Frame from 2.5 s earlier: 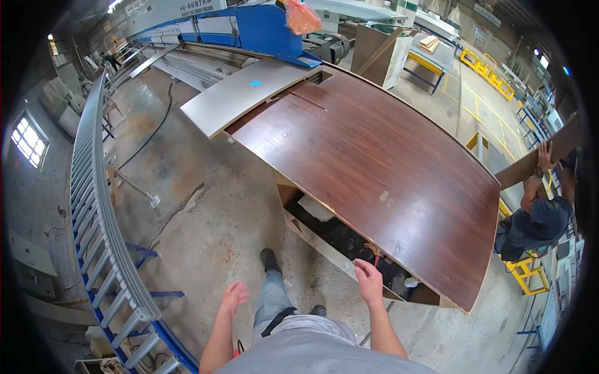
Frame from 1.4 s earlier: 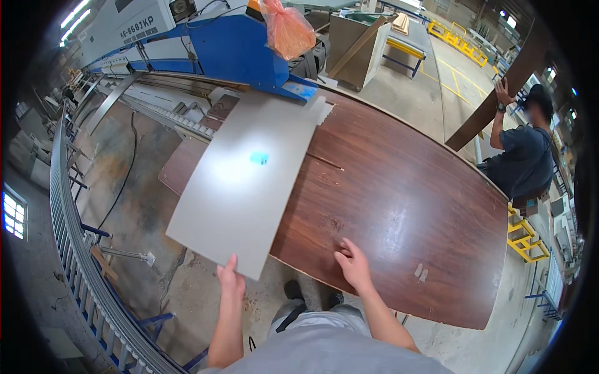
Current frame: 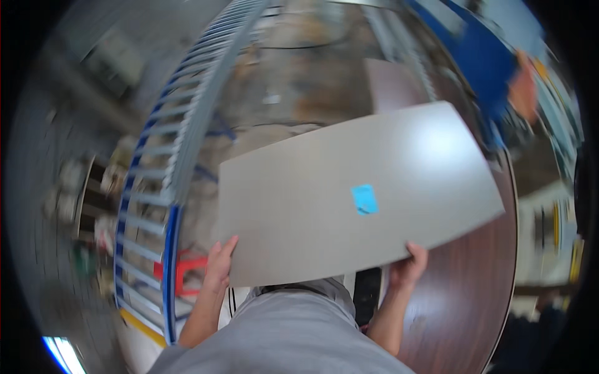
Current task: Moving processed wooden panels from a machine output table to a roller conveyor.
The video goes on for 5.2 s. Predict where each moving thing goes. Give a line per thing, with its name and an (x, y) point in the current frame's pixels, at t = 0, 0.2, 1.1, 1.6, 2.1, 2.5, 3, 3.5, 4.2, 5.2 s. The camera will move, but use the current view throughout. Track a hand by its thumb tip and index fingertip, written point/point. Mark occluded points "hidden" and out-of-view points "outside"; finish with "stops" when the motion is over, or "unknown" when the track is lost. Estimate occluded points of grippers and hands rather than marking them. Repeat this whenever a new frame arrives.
grey panel with blue center sticker: (346, 194) (273, 205) (128, 216) (139, 187) (144, 184) (155, 186) (148, 185) stops
grey panel with blue corner sticker: outside outside outside outside outside outside outside outside outside (405, 83)
left hand: (235, 237)/(238, 237) (201, 255)/(205, 251) (138, 282)/(145, 285) (137, 244)/(146, 249) (141, 238)/(149, 245) (153, 239)/(158, 246) (159, 241)/(161, 241) (172, 233)/(175, 233) (267, 151)/(272, 154) (334, 71)/(341, 80)
right hand: (412, 245)/(412, 226) (403, 239)/(395, 211) (152, 193)/(153, 190) (157, 170)/(158, 168) (160, 171)/(162, 169) (171, 174)/(173, 176) (134, 193)/(135, 192) (179, 203)/(180, 199) (344, 208)/(338, 202) (360, 180)/(359, 175)

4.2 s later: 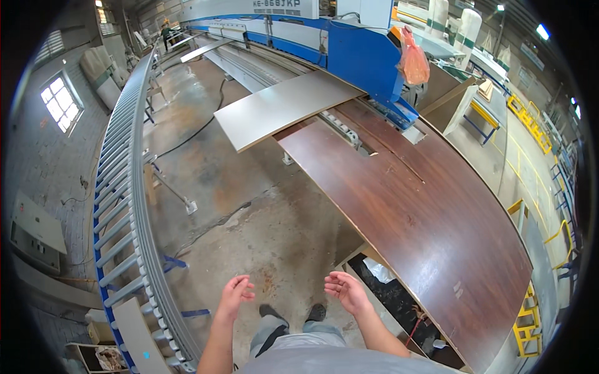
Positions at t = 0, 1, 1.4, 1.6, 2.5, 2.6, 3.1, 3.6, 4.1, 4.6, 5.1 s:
grey panel with blue corner sticker: (285, 105) (303, 117) (310, 129) (317, 131) (309, 165) (306, 169) (297, 196) (188, 338) outside outside (127, 364)
left hand: (244, 280)/(248, 277) (241, 163)/(251, 166) (252, 169)/(262, 171) (259, 177)/(268, 179) (210, 180)/(216, 184) (206, 181)/(212, 186) (171, 233)/(180, 237) outside outside outside outside
right hand: (340, 277)/(331, 275) (333, 246)/(328, 242) (316, 213)/(311, 213) (314, 195)/(310, 196) (340, 222)/(330, 217) (352, 214)/(344, 210) (346, 233)/(348, 225) (292, 275)/(272, 268) (166, 369)/(158, 356) (147, 359)/(145, 349) (140, 339)/(140, 334)

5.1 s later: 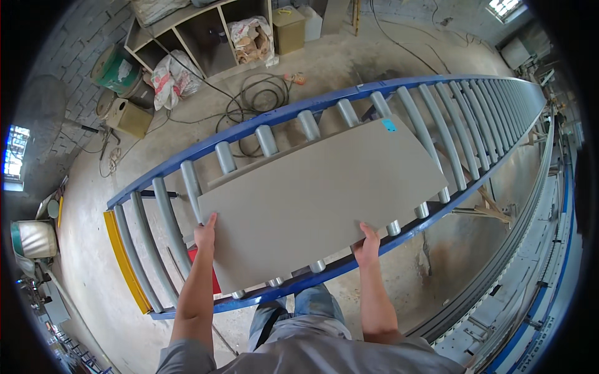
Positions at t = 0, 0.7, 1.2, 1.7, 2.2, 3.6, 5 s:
grey panel with blue corner sticker: (316, 204) (313, 187) (315, 198) (342, 208) stops
left hand: (215, 215)/(209, 224) (220, 224)/(207, 220) (251, 261)/(249, 251) (294, 328)/(298, 320) outside (472, 341)/(467, 333) (440, 371)/(435, 369)
right hand: (362, 225)/(366, 215) (351, 234)/(353, 237) (316, 293)/(314, 289) outside outside outside outside

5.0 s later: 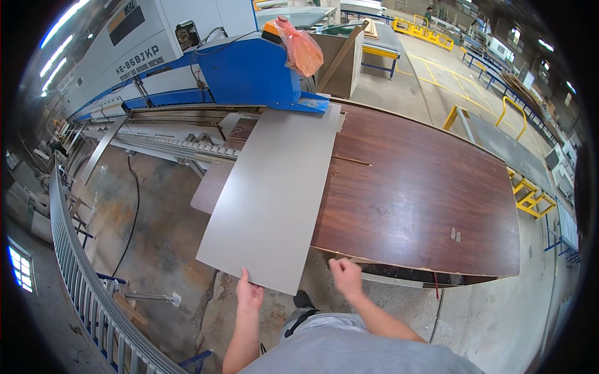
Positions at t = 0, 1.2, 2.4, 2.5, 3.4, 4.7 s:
grey panel with blue corner sticker: (273, 194) (258, 248) outside outside outside outside
left hand: (242, 269)/(250, 265) (181, 304)/(190, 300) outside outside outside outside
right hand: (331, 264)/(335, 265) (324, 238)/(317, 237) outside outside outside outside

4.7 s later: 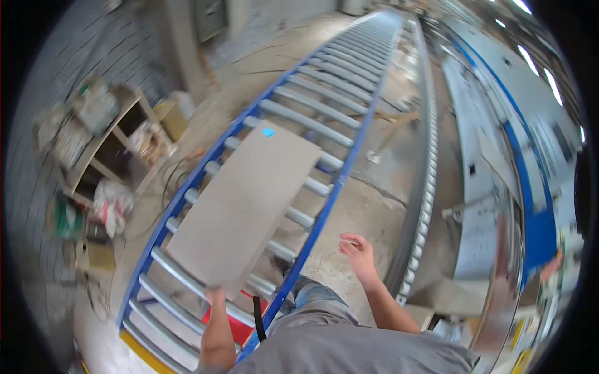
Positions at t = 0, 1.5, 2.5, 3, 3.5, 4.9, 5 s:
grey panel with blue corner sticker: (241, 204) (460, 263) stops
long narrow grey panel with blue corner sticker: (501, 164) (501, 164) (517, 248) (514, 262) (518, 275) (521, 294) (521, 297)
left hand: (233, 277)/(226, 273) (442, 267)/(438, 255) (482, 227)/(478, 226) (480, 234)/(475, 236) (478, 255)/(473, 255) (459, 260)/(447, 256) (454, 268)/(441, 265)
right hand: (352, 245)/(353, 239) (464, 333)/(463, 331) (467, 336)/(465, 334) (463, 331)/(462, 329) (474, 306)/(468, 304) (483, 324)/(482, 317) (487, 323)/(485, 315)

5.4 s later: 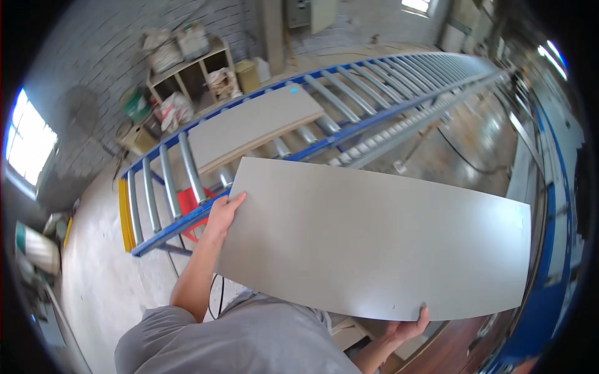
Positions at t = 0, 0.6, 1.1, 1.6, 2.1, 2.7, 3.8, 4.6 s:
long narrow grey panel with blue corner sticker: (374, 243) (226, 125) (243, 106) (245, 108) (251, 124) (255, 130) (264, 120) (264, 120)
left hand: (244, 194)/(244, 199) (163, 174)/(164, 184) (180, 153)/(178, 164) (188, 153)/(185, 163) (196, 165)/(190, 170) (204, 169)/(199, 176) (297, 195)/(297, 181) (241, 259)/(244, 259)
right hand: (425, 309)/(426, 288) (275, 150)/(285, 144) (272, 120)/(278, 119) (272, 119)/(278, 119) (279, 134)/(283, 137) (265, 161)/(267, 163) (345, 325)/(350, 321) (260, 361)/(260, 359)

